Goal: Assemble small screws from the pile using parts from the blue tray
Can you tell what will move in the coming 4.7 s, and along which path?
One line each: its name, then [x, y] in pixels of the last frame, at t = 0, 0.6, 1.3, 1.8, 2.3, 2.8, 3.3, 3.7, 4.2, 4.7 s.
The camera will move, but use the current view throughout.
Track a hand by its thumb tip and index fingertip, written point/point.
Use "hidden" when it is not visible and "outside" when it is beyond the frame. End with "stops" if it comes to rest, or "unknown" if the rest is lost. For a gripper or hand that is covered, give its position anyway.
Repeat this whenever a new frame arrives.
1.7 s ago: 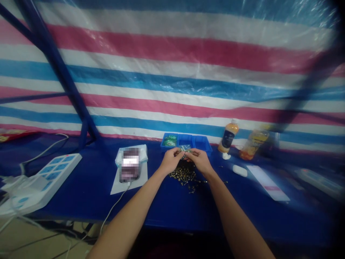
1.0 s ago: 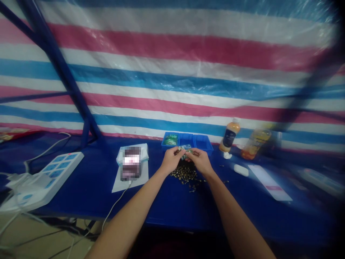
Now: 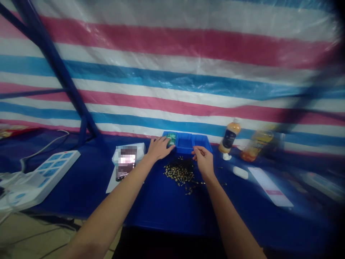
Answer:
left hand: [175, 145]/[172, 140] [175, 153]/[175, 147] [174, 159]/[176, 156] [174, 159]/[175, 157] [174, 160]/[176, 158] [175, 161]/[177, 159] stops
right hand: [194, 147]/[193, 148] [189, 169]/[184, 166] [190, 168]/[187, 170] [193, 171]/[190, 170] [188, 173]/[188, 173] [189, 171]/[188, 171] [189, 161]/[187, 157] [199, 155]/[201, 163] [198, 157]/[197, 156] [196, 164]/[194, 164]

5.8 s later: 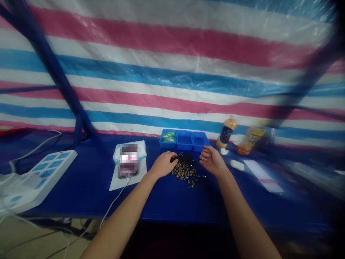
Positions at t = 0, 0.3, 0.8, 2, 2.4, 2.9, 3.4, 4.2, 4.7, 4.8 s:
right hand: [204, 146]/[209, 152] [209, 143]/[205, 146] [197, 160]/[194, 159] [197, 150]/[195, 148] [196, 150]/[197, 154] [202, 144]/[201, 146] [201, 160]/[196, 159] [198, 154]/[195, 152] [198, 148]/[200, 155] [200, 147]/[204, 155]

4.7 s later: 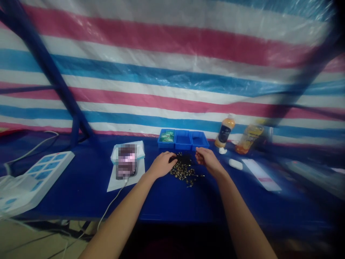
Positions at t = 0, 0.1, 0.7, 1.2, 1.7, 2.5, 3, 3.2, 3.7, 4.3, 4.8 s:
right hand: [196, 148]/[199, 155] [198, 147]/[203, 154] [199, 160]/[195, 158] [198, 160]/[197, 160] [203, 148]/[204, 145] [197, 159]/[194, 156] [194, 155]/[193, 154] [196, 151]/[196, 148] [201, 147]/[203, 144] [195, 162]/[193, 161] [195, 156]/[194, 156]

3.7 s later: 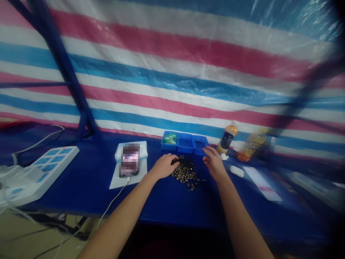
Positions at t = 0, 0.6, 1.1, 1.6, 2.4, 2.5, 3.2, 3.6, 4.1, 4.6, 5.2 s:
left hand: [180, 162]/[179, 160] [179, 163]/[179, 160] [179, 163]/[179, 159] [183, 159]/[182, 145] [177, 154]/[175, 153] [176, 154]/[174, 153] [180, 162]/[178, 159] stops
right hand: [204, 151]/[206, 149] [196, 165]/[194, 164] [197, 160]/[196, 159] [201, 157]/[201, 152] [203, 151]/[204, 148] [202, 152]/[202, 149] [196, 162]/[194, 163] [196, 162]/[195, 164] [195, 157]/[195, 156] [198, 158]/[198, 154] [196, 163]/[195, 161]

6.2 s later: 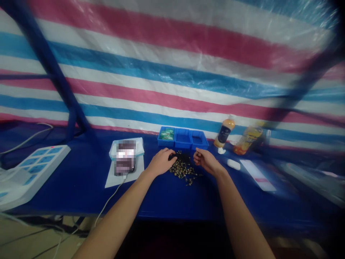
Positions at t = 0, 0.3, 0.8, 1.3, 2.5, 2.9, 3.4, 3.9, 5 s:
right hand: [196, 148]/[199, 155] [205, 145]/[202, 147] [192, 157]/[187, 154] [190, 155]/[188, 156] [193, 156]/[188, 153] [191, 156]/[189, 154] [189, 149]/[189, 149] [187, 152]/[187, 150] [196, 145]/[195, 148]

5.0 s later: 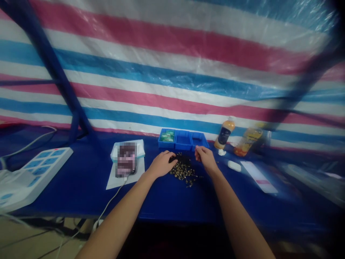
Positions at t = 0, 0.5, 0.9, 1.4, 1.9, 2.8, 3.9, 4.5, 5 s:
right hand: [196, 147]/[195, 150] [193, 158]/[190, 155] [192, 157]/[191, 157] [195, 159]/[191, 154] [195, 157]/[190, 155] [194, 155]/[192, 155] [202, 144]/[199, 147] [191, 158]/[191, 158] [191, 158]/[190, 158]

